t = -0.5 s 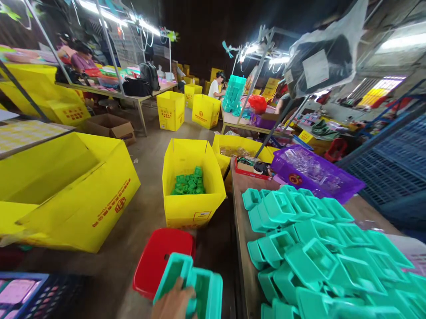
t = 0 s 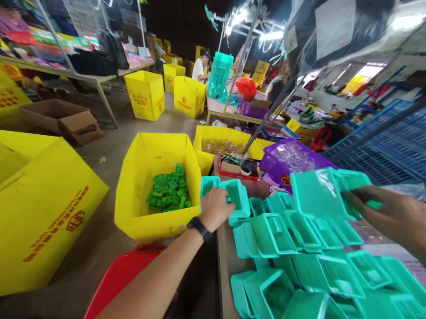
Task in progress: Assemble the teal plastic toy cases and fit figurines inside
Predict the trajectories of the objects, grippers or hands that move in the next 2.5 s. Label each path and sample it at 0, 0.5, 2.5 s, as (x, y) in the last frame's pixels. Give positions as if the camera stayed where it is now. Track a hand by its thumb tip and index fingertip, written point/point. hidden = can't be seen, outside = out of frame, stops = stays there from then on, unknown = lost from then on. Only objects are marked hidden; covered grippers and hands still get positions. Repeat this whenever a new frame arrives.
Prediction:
pair of teal toy cases: (225, 197) (249, 201) (248, 207)
pair of teal toy cases: (331, 193) (318, 189) (300, 198)
left hand: (229, 204)/(226, 199) (261, 208)/(256, 204) (262, 191)/(257, 191)
right hand: (339, 198)/(347, 203) (327, 189)/(330, 191) (306, 186)/(307, 189)

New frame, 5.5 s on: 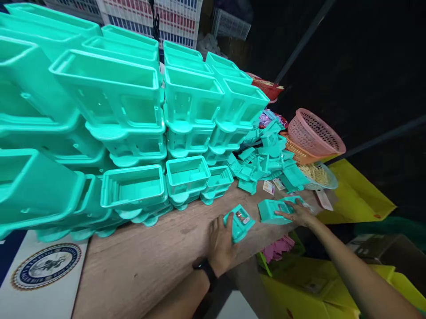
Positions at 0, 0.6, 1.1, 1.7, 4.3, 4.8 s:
teal toy case with sticker: (239, 222) (179, 235) (168, 236) (171, 239) (161, 246) (161, 246)
teal toy case with sticker: (272, 212) (272, 212) (272, 212) (223, 244) (207, 223) (207, 223)
teal toy case with sticker: hidden (250, 219) (254, 216) (256, 212) hidden (244, 220)
left hand: (233, 244)/(232, 215) (178, 254)/(165, 227) (147, 271)/(172, 243) (161, 262)/(161, 240) unknown

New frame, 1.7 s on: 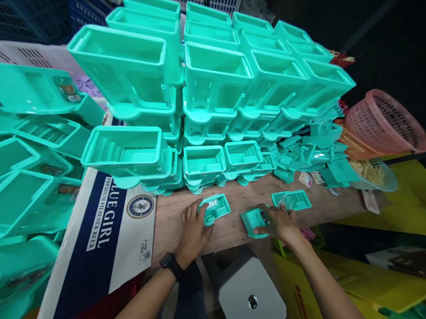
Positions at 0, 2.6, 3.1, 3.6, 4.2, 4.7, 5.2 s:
teal toy case with sticker: (215, 209) (207, 212) (207, 212) (212, 208) (206, 209) (185, 220) (184, 222)
teal toy case with sticker: (256, 222) (242, 203) (242, 203) (242, 203) (242, 203) (226, 225) (210, 238)
teal toy case with sticker: (292, 200) hidden (277, 206) (270, 216) (266, 220) stops
left hand: (208, 224)/(208, 208) outside outside (200, 229)/(209, 209) (208, 225)/(217, 218) (191, 232)/(194, 227) (201, 236)/(197, 230)

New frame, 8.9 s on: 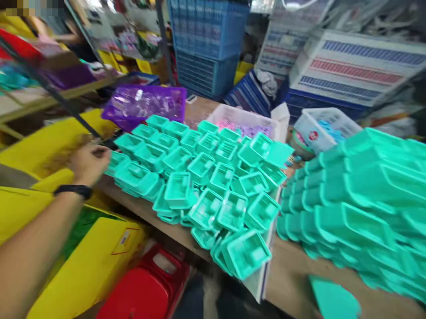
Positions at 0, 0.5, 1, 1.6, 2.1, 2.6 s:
teal toy case with sticker: (114, 163) (121, 169) hidden hidden hidden hidden
teal toy case with sticker: (334, 299) (314, 299) (313, 309) outside outside (303, 302)
left hand: (112, 150)/(112, 153) (95, 270)/(92, 270) outside outside outside outside

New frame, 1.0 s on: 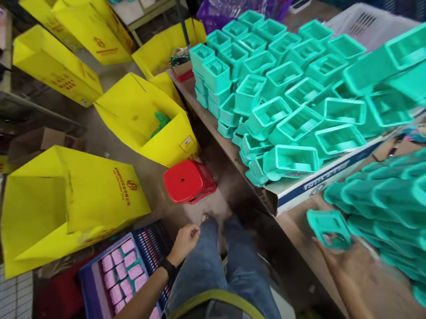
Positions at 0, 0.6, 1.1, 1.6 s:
teal toy case with sticker: (329, 229) (308, 231) (287, 230) (318, 227)
left hand: (201, 230)/(201, 234) (170, 249)/(168, 252) (179, 266)/(177, 269) (211, 253)/(208, 254)
right hand: (316, 235)/(341, 233) (306, 242)/(328, 233) (284, 242)/(298, 228) (323, 244)/(329, 235)

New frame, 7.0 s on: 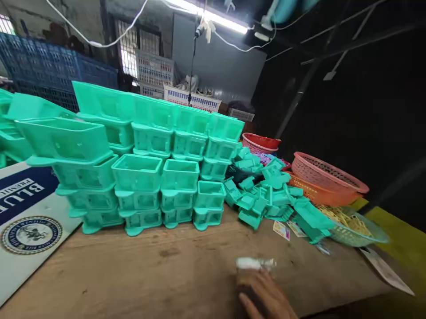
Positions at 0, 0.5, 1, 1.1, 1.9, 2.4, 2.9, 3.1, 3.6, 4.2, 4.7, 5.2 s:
teal case half shell: (252, 215) (252, 216) (261, 225) (252, 243) (229, 271) (219, 284) (220, 294) (214, 296) (206, 301) (206, 302) (207, 306) (208, 306)
teal case half shell: (311, 219) (311, 219) (311, 219) (311, 219) (309, 214) (282, 286) (237, 278) (233, 274) (220, 286) (218, 297) (221, 304) (222, 307)
right hand: (249, 291)/(242, 279) (259, 194)/(260, 192) (276, 236)/(266, 232) (274, 259)/(262, 254) (314, 223)/(315, 223) (319, 302)/(310, 293) (247, 238)/(239, 227) (235, 290)/(240, 238) outside/(218, 257) outside/(219, 259) outside/(221, 260) outside/(221, 259)

